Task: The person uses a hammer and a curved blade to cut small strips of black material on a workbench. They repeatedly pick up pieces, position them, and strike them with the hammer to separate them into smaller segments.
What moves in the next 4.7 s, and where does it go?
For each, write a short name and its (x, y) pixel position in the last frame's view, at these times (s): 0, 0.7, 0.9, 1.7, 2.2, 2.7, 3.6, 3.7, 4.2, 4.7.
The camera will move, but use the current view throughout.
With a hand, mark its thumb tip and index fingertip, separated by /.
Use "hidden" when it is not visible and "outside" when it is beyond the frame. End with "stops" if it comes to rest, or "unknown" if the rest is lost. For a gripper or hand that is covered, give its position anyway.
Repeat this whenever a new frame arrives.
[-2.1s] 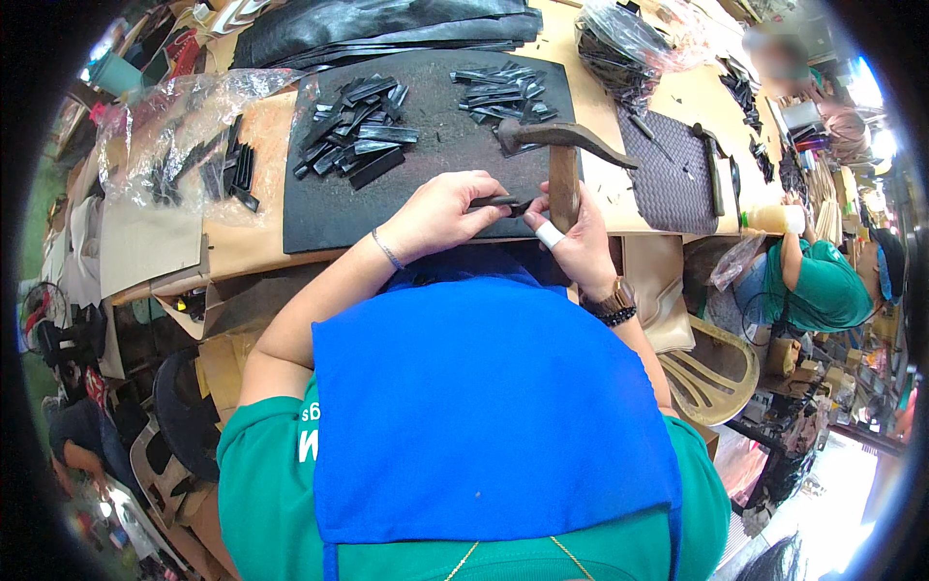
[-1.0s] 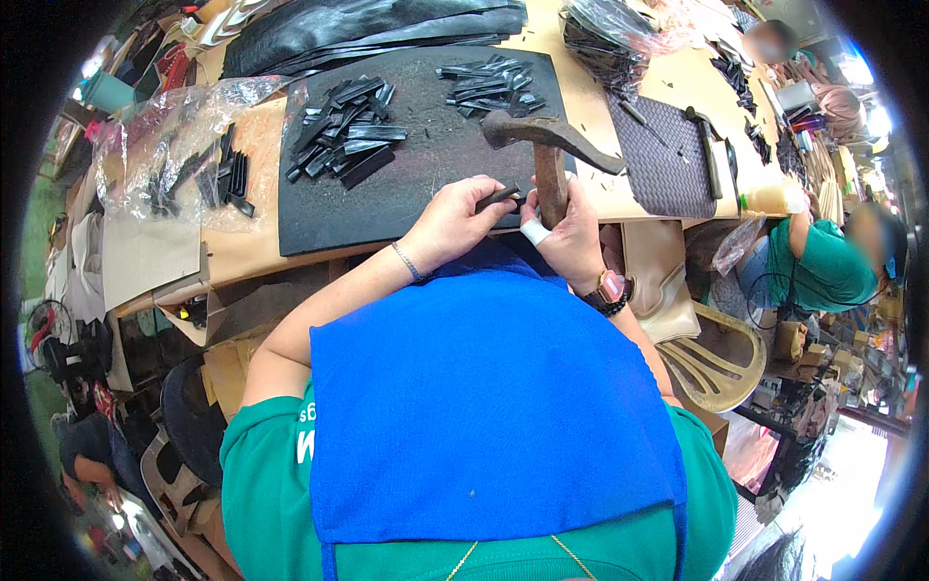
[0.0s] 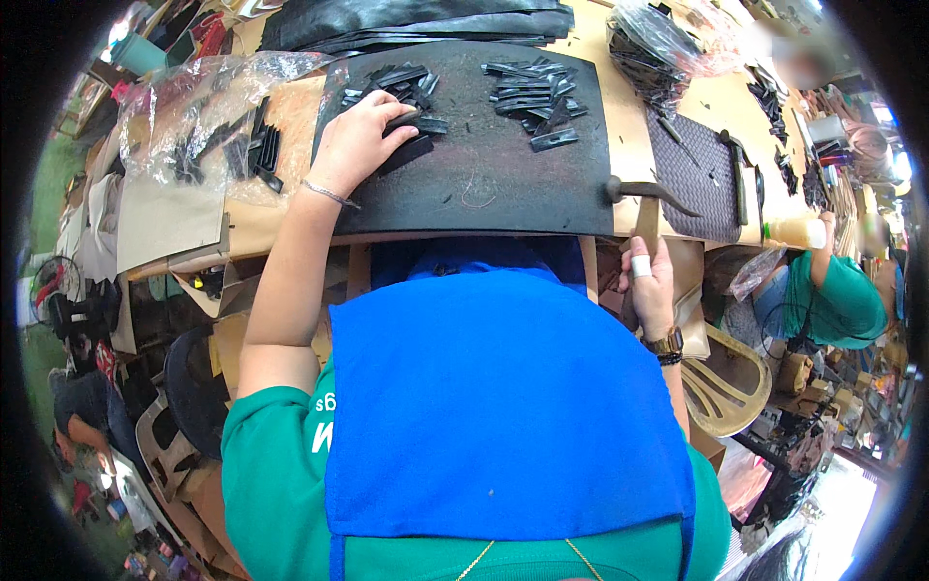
wooden-handled hammer: (647, 222) (599, 221) (600, 221) (600, 221) (825, 189) (599, 148) (600, 211) (599, 215) stops
metal punch blade: (402, 121) (492, 109) (509, 129) (514, 140) (526, 144) (526, 148) (487, 91) (466, 82) (450, 137) (500, 114)
small black strip: (424, 126) (518, 163) (518, 163) (518, 163) (518, 163) (518, 163) (508, 92) hidden hidden hidden
small black strip: hidden hidden hidden hidden hidden hidden hidden hidden (463, 139) (513, 165)
left hand: (415, 130)/(406, 112) (489, 122)/(499, 115) (510, 133)/(513, 120) (519, 148)/(517, 130) (524, 160)/(525, 138) (529, 164)/(522, 145) (513, 119)/(494, 89) (485, 110)/(462, 82) (446, 149)/(436, 138) (496, 124)/(501, 114)
right hand: (633, 240)/(626, 236) (590, 245)/(601, 233) (589, 245)/(602, 234) (590, 245)/(599, 235) (757, 186)/(734, 138) (593, 187)/(609, 170) (590, 238)/(604, 226) stops

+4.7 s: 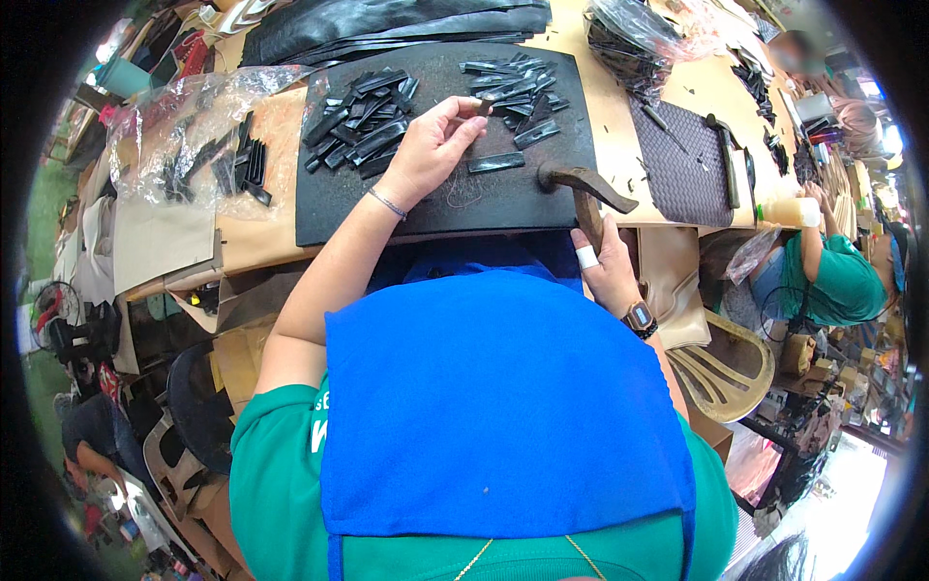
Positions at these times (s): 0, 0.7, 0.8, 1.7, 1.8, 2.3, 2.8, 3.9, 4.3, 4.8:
wooden-handled hammer: (588, 212) (589, 211) (589, 212) (605, 97) (728, 112) (559, 184) (588, 210) (580, 205) (584, 217) (585, 213)
metal punch blade: (482, 113) (491, 135) (492, 135) (508, 141) (509, 135) (436, 103) (481, 99) (482, 150) (467, 126) (481, 133)
small black strip: (495, 163) (495, 163) (495, 163) (495, 163) (495, 163) (495, 163) (500, 104) hidden hidden hidden
small black strip: (385, 163) (385, 163) (385, 163) (385, 163) (385, 163) (385, 163) hidden (493, 166) stops
left hand: (478, 123)/(482, 113) (493, 138)/(490, 126) (494, 139)/(491, 127) (506, 157)/(506, 137) (507, 155)/(505, 135) (461, 112)/(463, 108) (500, 117)/(486, 104) (488, 159)/(478, 144) (471, 125)/(476, 113) (487, 139)/(483, 125)
right hand: (574, 233)/(588, 218) (574, 233)/(587, 217) (574, 233)/(587, 217) (603, 159)/(607, 121) (623, 141)/(622, 107) (555, 214)/(570, 203) (578, 238)/(590, 224) (575, 241)/(582, 214) (574, 243)/(586, 224) (575, 243)/(585, 222)

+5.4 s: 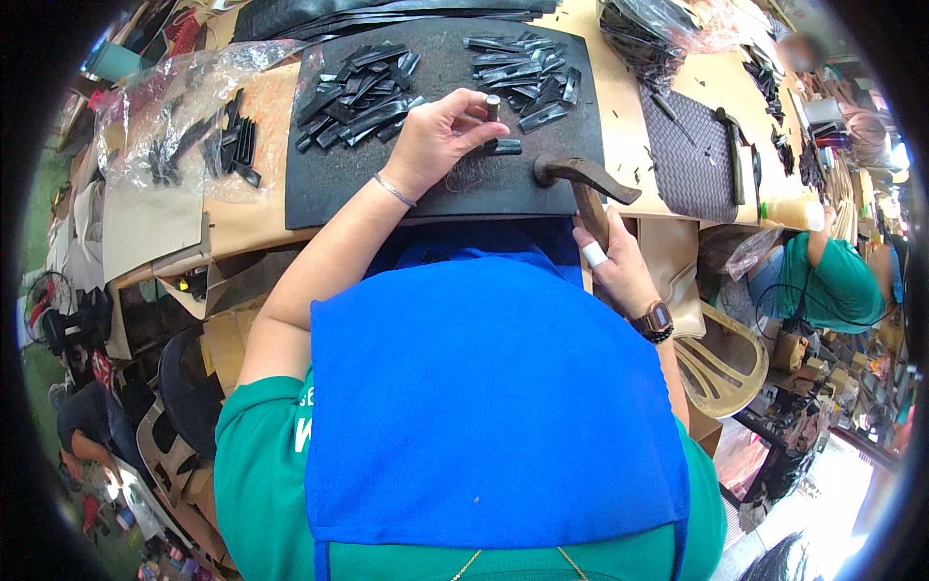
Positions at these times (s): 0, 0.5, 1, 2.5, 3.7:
wooden-handled hammer: (588, 203) (874, 211) (580, 124) (583, 204) (581, 210)
metal punch blade: (491, 121) (503, 119) (503, 126) (378, 128) (452, 90)
small black strip: hidden (406, 118) (406, 118) (402, 120) (496, 150)
left hand: (495, 129)/(492, 113) (507, 140)/(500, 125) (509, 145)/(498, 127) (391, 140)/(379, 122) (458, 102)/(459, 97)
right hand: (577, 236)/(588, 213) (747, 165)/(721, 127) (585, 182)/(594, 160) (571, 236)/(582, 225) (569, 238)/(581, 225)

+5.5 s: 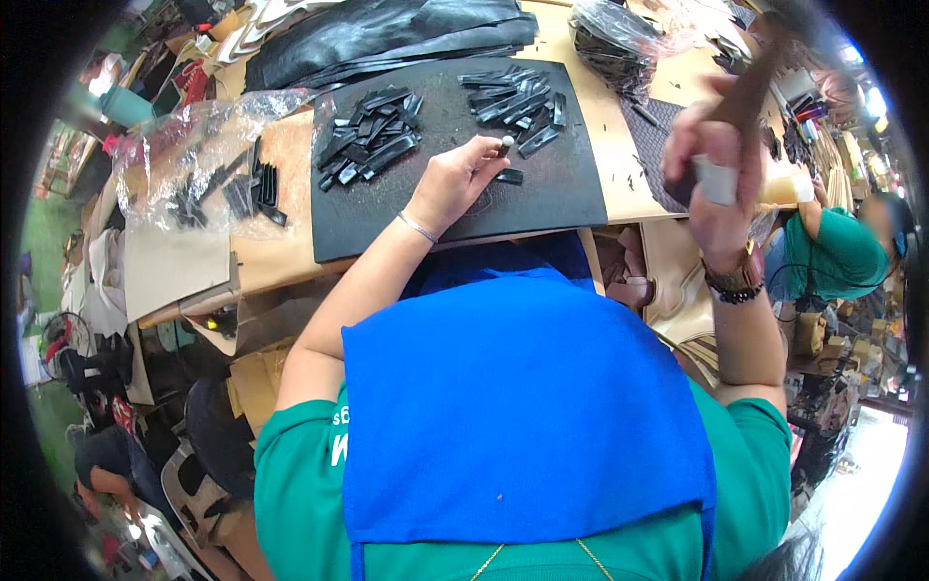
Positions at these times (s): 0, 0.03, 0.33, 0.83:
wooden-handled hammer: (745, 99) (793, 125) (593, 149) (577, 211)
metal punch blade: (502, 151) (503, 152) (504, 152) (473, 170)
left hand: (502, 164)/(499, 146) (504, 165)/(501, 147) (505, 164)/(497, 153) (483, 176)/(472, 162)
right hand: (665, 154)/(664, 106) (695, 156)/(695, 99) (580, 208)/(590, 193) (579, 247)/(586, 225)

